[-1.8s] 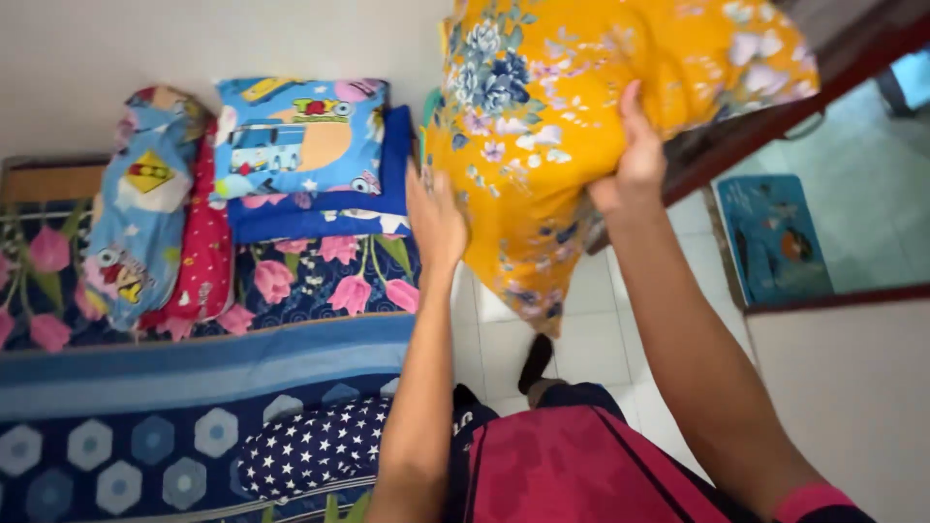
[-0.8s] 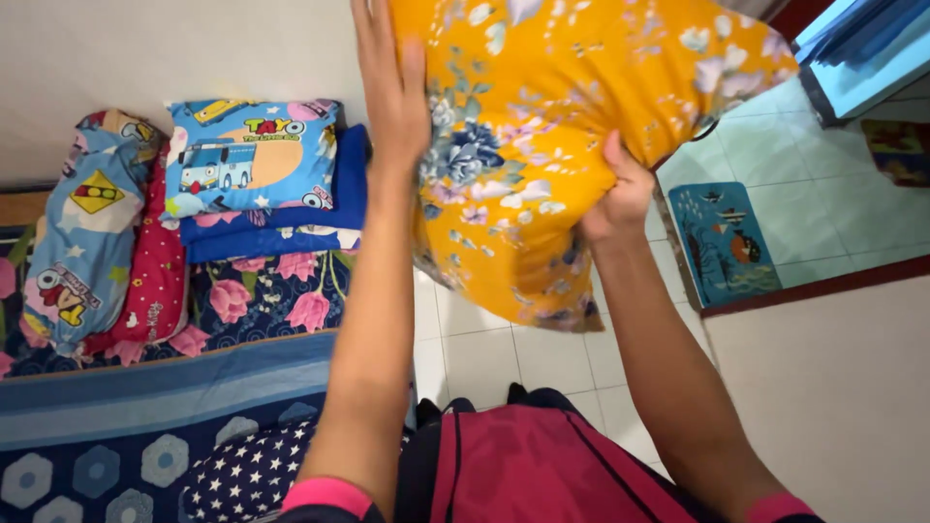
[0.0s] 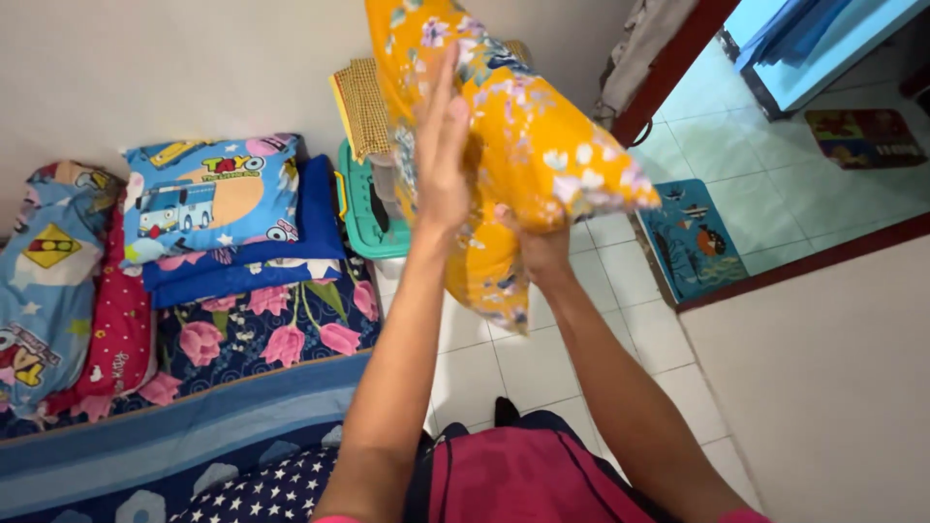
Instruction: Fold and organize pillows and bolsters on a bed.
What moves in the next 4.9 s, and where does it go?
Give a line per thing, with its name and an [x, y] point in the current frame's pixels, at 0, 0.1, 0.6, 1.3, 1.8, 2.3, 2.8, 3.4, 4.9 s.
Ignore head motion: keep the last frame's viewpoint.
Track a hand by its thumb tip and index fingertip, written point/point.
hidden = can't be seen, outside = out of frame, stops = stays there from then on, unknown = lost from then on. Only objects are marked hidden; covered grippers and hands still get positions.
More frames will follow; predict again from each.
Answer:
yellow floral pillow: [497, 153] [494, 158] [478, 189] [421, 170] [446, 188] [460, 229] [477, 160] [500, 167] [464, 261]
left hand: [458, 106]/[443, 49] [470, 130]/[454, 62] [443, 163]/[434, 155] [309, 121]/[321, 92] [297, 184]/[322, 151] [353, 131]/[316, 102] [524, 288]/[528, 259] [518, 226]/[481, 177] [467, 214]/[464, 196]
right hand: [499, 211]/[525, 171] [501, 201]/[524, 169] [478, 201]/[505, 149] [518, 253]/[511, 250] [572, 100]/[524, 83] [503, 175]/[500, 154] [572, 144]/[554, 121] [568, 140]/[551, 116] [539, 222]/[537, 221]

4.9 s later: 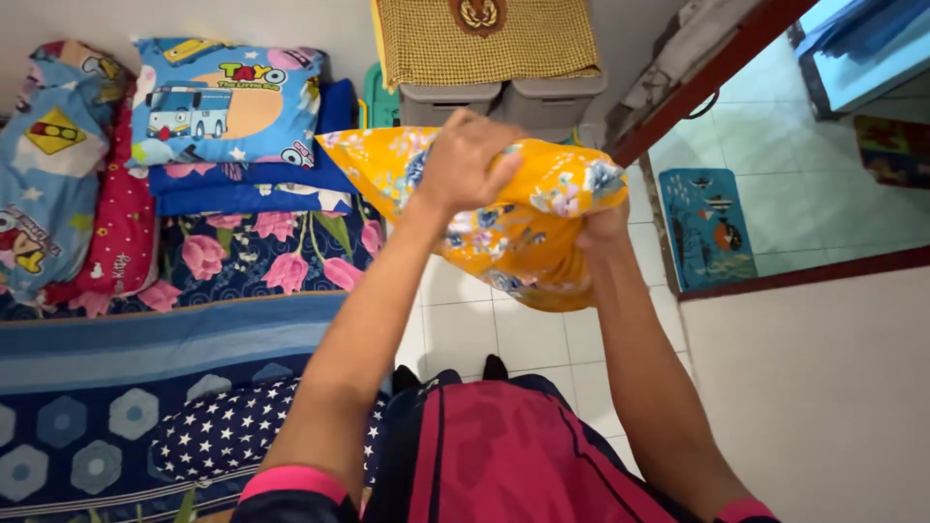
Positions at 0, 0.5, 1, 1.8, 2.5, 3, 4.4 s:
yellow floral pillow: [501, 211] [554, 158] [592, 85] [479, 151] [348, 155] [203, 186] [223, 91]
left hand: [518, 158]/[517, 139] [528, 154]/[499, 99] [476, 162]/[434, 139] [432, 179]/[431, 143] [304, 216]/[341, 173] [186, 253]/[218, 218] [241, 142]/[218, 151]
right hand: [586, 182]/[584, 181] [627, 140]/[669, 98] [680, 84]/[706, 29] [528, 168]/[552, 121] [485, 160]/[487, 140] [398, 193]/[380, 193] [310, 119]/[315, 93]

